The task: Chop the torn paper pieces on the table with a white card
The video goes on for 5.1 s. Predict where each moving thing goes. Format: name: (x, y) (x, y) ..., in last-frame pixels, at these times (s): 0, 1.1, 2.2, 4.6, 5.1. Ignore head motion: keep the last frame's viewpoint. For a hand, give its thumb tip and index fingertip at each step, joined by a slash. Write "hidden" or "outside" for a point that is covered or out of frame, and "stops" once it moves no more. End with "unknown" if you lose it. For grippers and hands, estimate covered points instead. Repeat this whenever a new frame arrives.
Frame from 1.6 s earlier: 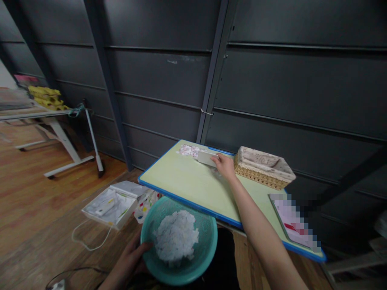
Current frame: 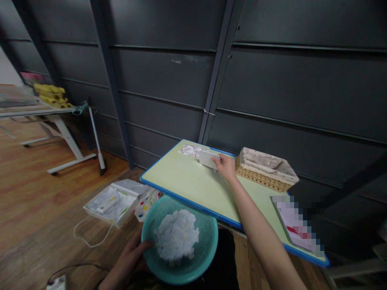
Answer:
teal basin of paper pulp: (180, 238) (179, 238) (178, 236) (175, 230) (177, 238)
left hand: (156, 236)/(152, 222) (156, 237)/(150, 220) (155, 235)/(148, 217) (153, 228)/(148, 217) (155, 236)/(150, 222)

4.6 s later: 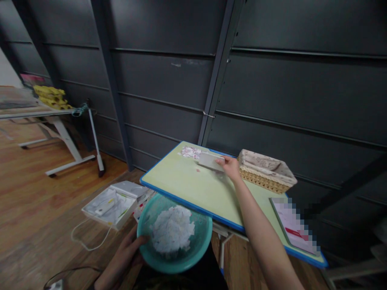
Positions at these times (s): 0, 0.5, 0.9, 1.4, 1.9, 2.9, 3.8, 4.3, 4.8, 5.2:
white card: (210, 162) (213, 162) (210, 161) (210, 164) (205, 165) stops
teal basin of paper pulp: (175, 232) (177, 240) stops
small clump of torn paper: hidden (204, 163) (201, 164) (199, 166) (194, 165) (192, 168) (190, 169) (191, 172) (192, 176) (192, 176)
left hand: (153, 231)/(148, 219) (155, 238)/(149, 224) (157, 237)/(151, 225) (155, 237)/(152, 224) (158, 240)/(153, 225) (158, 239)/(149, 224) stops

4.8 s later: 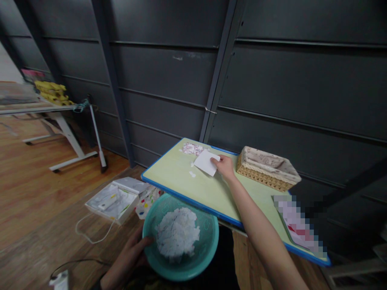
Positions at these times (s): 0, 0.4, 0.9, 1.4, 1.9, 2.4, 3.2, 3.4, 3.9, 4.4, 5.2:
white card: (207, 163) (207, 164) (209, 165) (208, 166) (208, 168) (201, 172) (202, 180) (203, 177) (219, 153) (224, 159) (220, 160)
small clump of torn paper: (192, 173) (192, 173) (192, 173) (193, 175) (192, 177) (186, 198) hidden hidden hidden hidden hidden
left hand: (157, 234)/(152, 219) (156, 233)/(150, 217) (156, 234)/(150, 218) (155, 233)/(151, 218) (157, 230)/(148, 213) (155, 229)/(153, 211) (155, 228)/(150, 212) (153, 229)/(153, 212) (155, 230)/(148, 212) (156, 232)/(148, 215) (158, 232)/(152, 216)
right hand: (212, 159)/(212, 160) (214, 159)/(214, 161) (215, 161)/(215, 162) (213, 162)/(214, 162) (212, 164)/(213, 164) (207, 169)/(207, 168) (204, 175)/(206, 174) (205, 173)/(205, 173) (225, 152)/(226, 153) (230, 156)/(231, 159) (225, 158)/(225, 159)

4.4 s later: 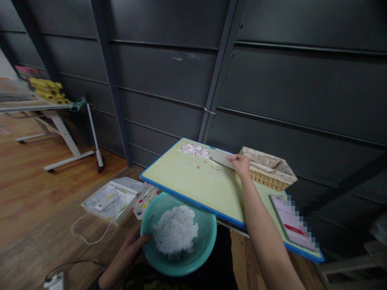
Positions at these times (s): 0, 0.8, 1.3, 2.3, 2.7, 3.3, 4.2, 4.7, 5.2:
white card: (223, 159) (219, 160) (210, 166) (212, 155) (219, 160) (206, 159) (175, 171) (213, 162) (215, 156)
right hand: (229, 156)/(229, 160) (224, 158)/(224, 159) (215, 163)/(216, 166) (217, 154)/(217, 154) (223, 158)/(224, 159) (210, 160)/(211, 161) (186, 179)/(180, 176) (217, 168)/(217, 170) (220, 154)/(221, 153)

